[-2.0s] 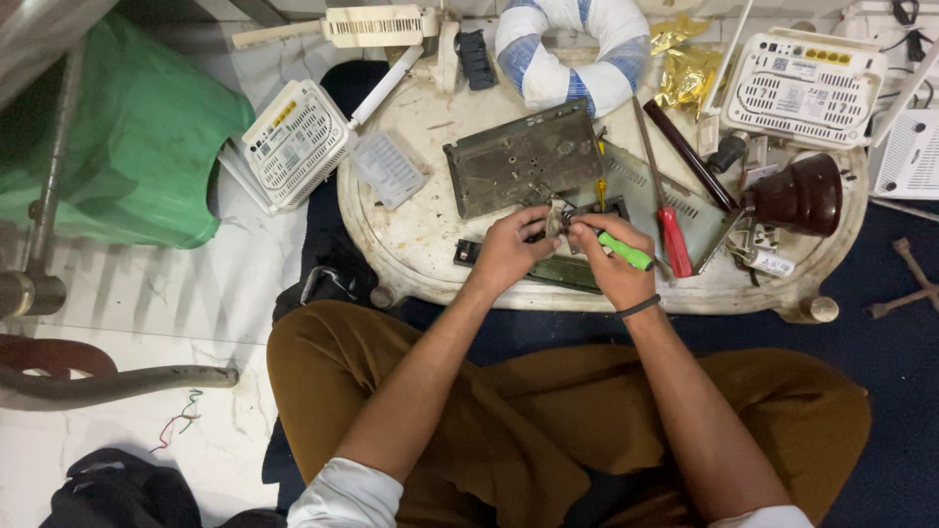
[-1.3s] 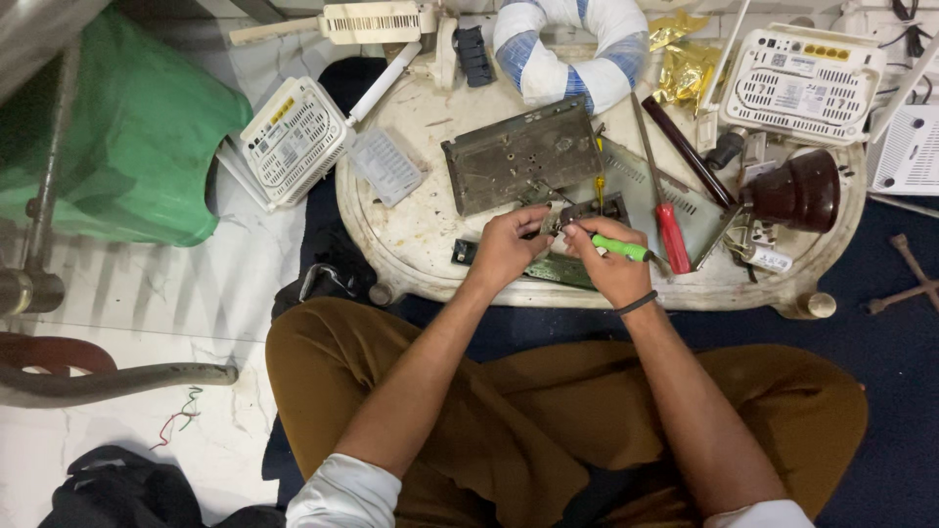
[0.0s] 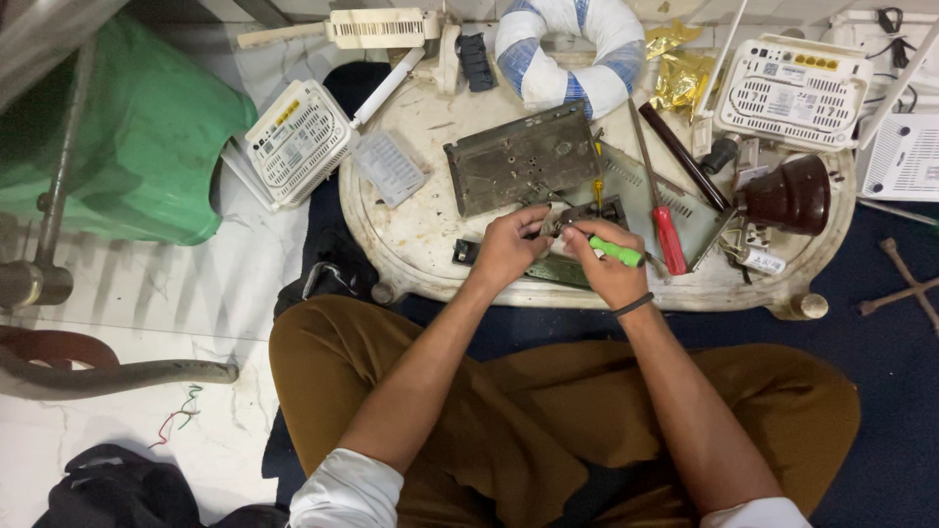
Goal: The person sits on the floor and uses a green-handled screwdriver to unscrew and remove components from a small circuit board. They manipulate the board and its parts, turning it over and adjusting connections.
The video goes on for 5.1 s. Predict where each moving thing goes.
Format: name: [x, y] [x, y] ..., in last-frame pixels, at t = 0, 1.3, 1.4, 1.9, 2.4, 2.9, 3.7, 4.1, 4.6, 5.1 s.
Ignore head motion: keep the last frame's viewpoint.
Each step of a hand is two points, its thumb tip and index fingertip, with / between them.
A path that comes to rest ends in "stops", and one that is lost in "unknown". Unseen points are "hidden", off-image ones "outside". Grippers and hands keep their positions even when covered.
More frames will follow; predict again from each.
green-handled screwdriver: [609, 248] [609, 248] [608, 248] [607, 248] [627, 239] [615, 245] stops
right hand: [570, 233]/[571, 230] [569, 230]/[570, 226] [569, 230]/[571, 225] [565, 235]/[565, 232] [585, 220]/[579, 220] [575, 227]/[572, 225] [570, 230]/[570, 228] [581, 222]/[582, 215] [574, 225]/[573, 221] [574, 225]/[574, 222]

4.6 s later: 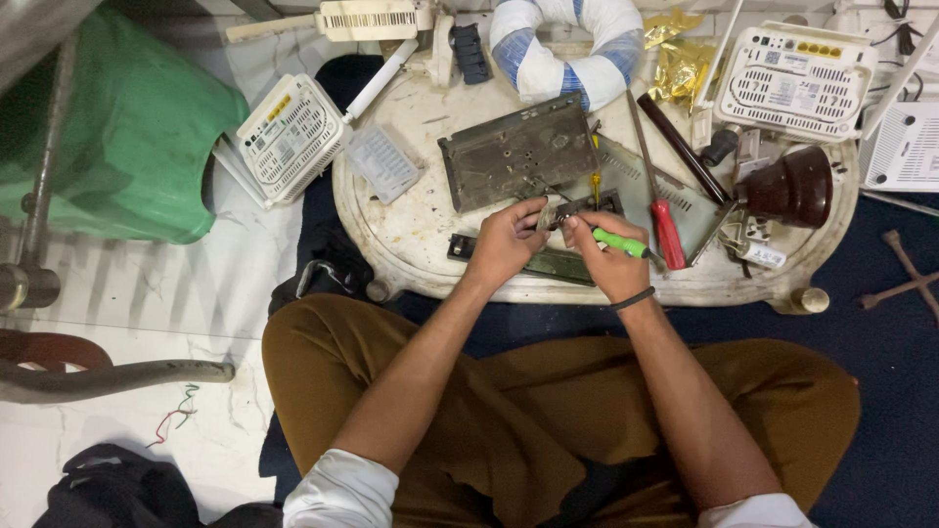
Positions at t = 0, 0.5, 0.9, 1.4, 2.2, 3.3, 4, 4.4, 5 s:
left hand: [546, 236]/[542, 201] [545, 235]/[540, 202] [543, 233]/[541, 205] [537, 220]/[536, 215] stops

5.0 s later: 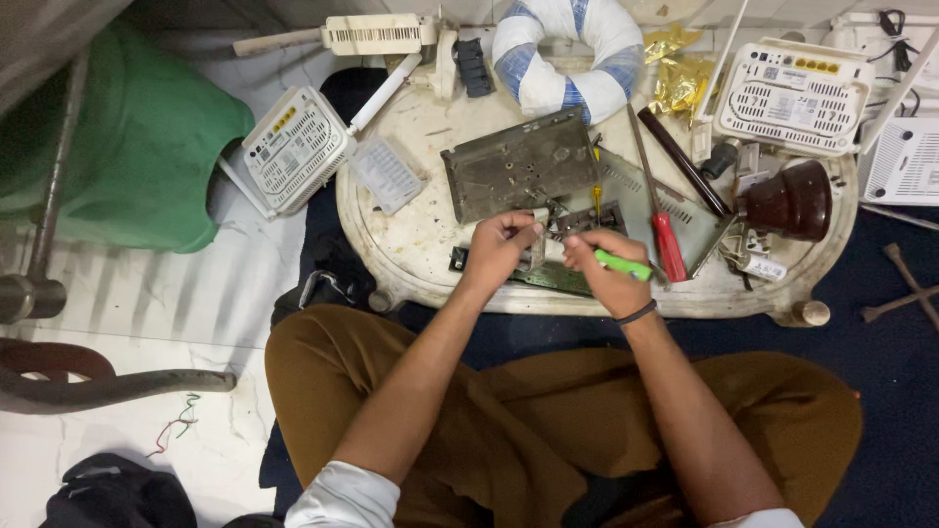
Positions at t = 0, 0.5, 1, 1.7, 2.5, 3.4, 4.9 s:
green-handled screwdriver: [616, 263] [626, 255] [620, 252] [599, 267] [607, 265] [622, 265] [606, 308]
small component with grey ribbon cable: [546, 226] [549, 223] [561, 230] [550, 234] [561, 239] [572, 247] [531, 278]
left hand: [537, 229]/[537, 226] [542, 229]/[542, 226] [555, 240]/[557, 234] [552, 237]/[550, 222] [553, 247]/[560, 235] [558, 268]/[558, 246] [515, 268]/[527, 268]
right hand: [571, 242]/[570, 246] [587, 229]/[578, 230] [579, 233]/[571, 231] [557, 254]/[563, 247] [568, 245]/[574, 225] [590, 238]/[597, 230] [578, 294]/[594, 266]

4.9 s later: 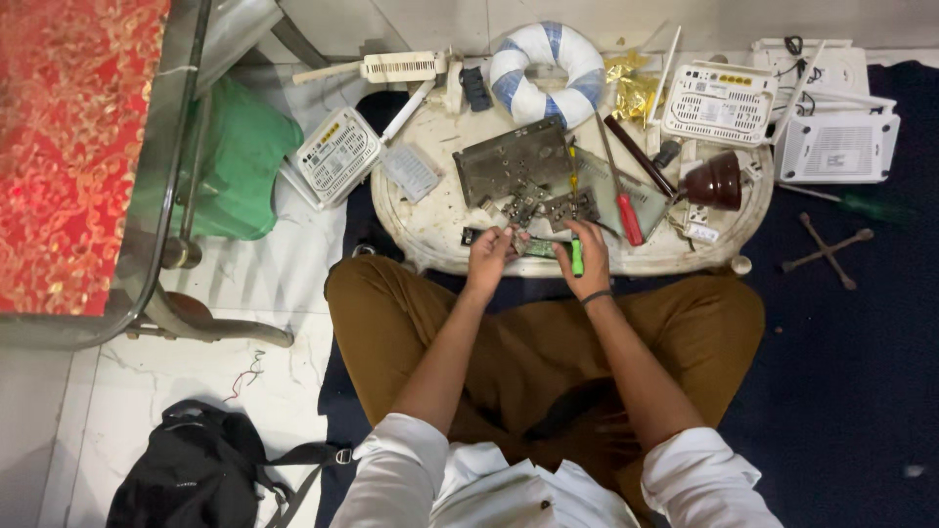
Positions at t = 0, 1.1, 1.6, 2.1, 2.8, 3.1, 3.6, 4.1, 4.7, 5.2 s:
green-handled screwdriver: [577, 254] [573, 249] [589, 236] [572, 214] [610, 195] [586, 205] [594, 198] [589, 212] [586, 233] [594, 221]
small component with grey ribbon cable: [519, 239] [543, 238] [539, 226] [531, 199] hidden hidden hidden hidden hidden hidden
small green circuit board: [522, 208] [522, 208] [522, 208] [521, 205] [534, 199] [527, 214] [531, 213] [523, 213] [514, 204] [508, 187]
long black panel with green circuit strip: [525, 245] [525, 245] [525, 245] [535, 228] [523, 210] [540, 239] [539, 219] stops
left hand: [507, 231]/[516, 231] [540, 248]/[547, 231] [531, 230]/[528, 201] [519, 242]/[522, 214] [500, 238]/[498, 214] [512, 257]/[533, 233] [534, 254]/[534, 225] [510, 221]/[497, 200] [502, 210]/[500, 207] [495, 209]/[489, 203]
right hand: [556, 244]/[567, 222] [552, 237]/[566, 225] [565, 223]/[562, 217] [542, 205]/[540, 192] [593, 177]/[583, 172] [559, 199]/[546, 205] [566, 187]/[558, 190] [567, 192]/[552, 201] [562, 217]/[555, 232] [574, 204]/[564, 204]

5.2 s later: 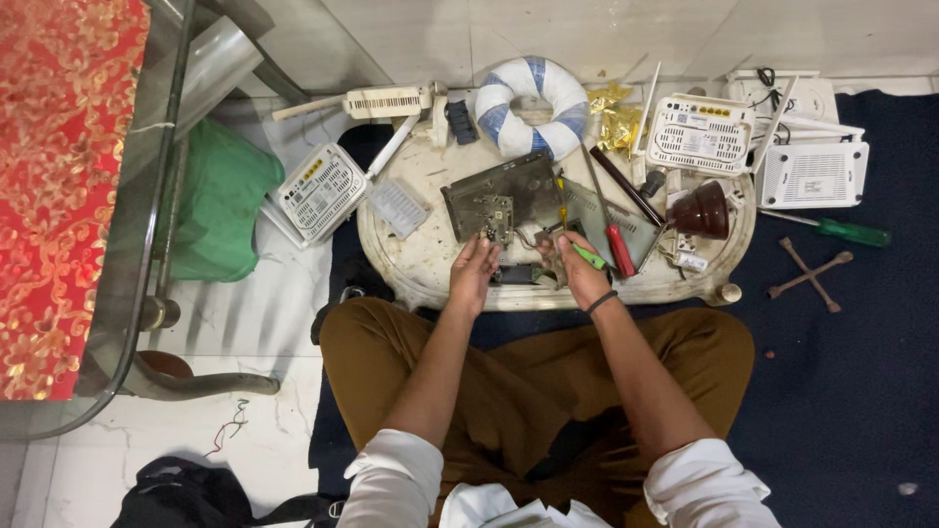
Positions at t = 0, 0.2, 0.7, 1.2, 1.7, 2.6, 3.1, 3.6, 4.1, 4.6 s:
green-handled screwdriver: [584, 254] [574, 250] [528, 259] [503, 289] [529, 255] [571, 236] [574, 263] [555, 289] [563, 274] [576, 262]
small component with grey ribbon cable: hidden hidden hidden hidden [503, 276] [508, 275] [513, 264] [534, 268] [542, 252] [523, 250]
small green circuit board: [494, 217] [492, 218] [489, 219] [478, 227] [477, 225] [480, 222] [481, 220] [504, 231] [511, 228] [508, 220]
left hand: [485, 243]/[478, 236] [486, 244]/[480, 233] [478, 244]/[479, 238] [469, 247]/[473, 239] [465, 243]/[473, 245] [465, 241]/[468, 240] [472, 243]/[469, 237] [495, 252]/[487, 241] [498, 242]/[491, 233] [492, 235]/[488, 228]
right hand: [564, 238]/[553, 237] [551, 234]/[540, 233] [500, 254]/[507, 246] [483, 284]/[481, 273] [520, 252]/[529, 244] [550, 229]/[560, 229] [549, 259]/[557, 256] [530, 293]/[541, 269] [537, 269]/[543, 264] [554, 247]/[561, 242]

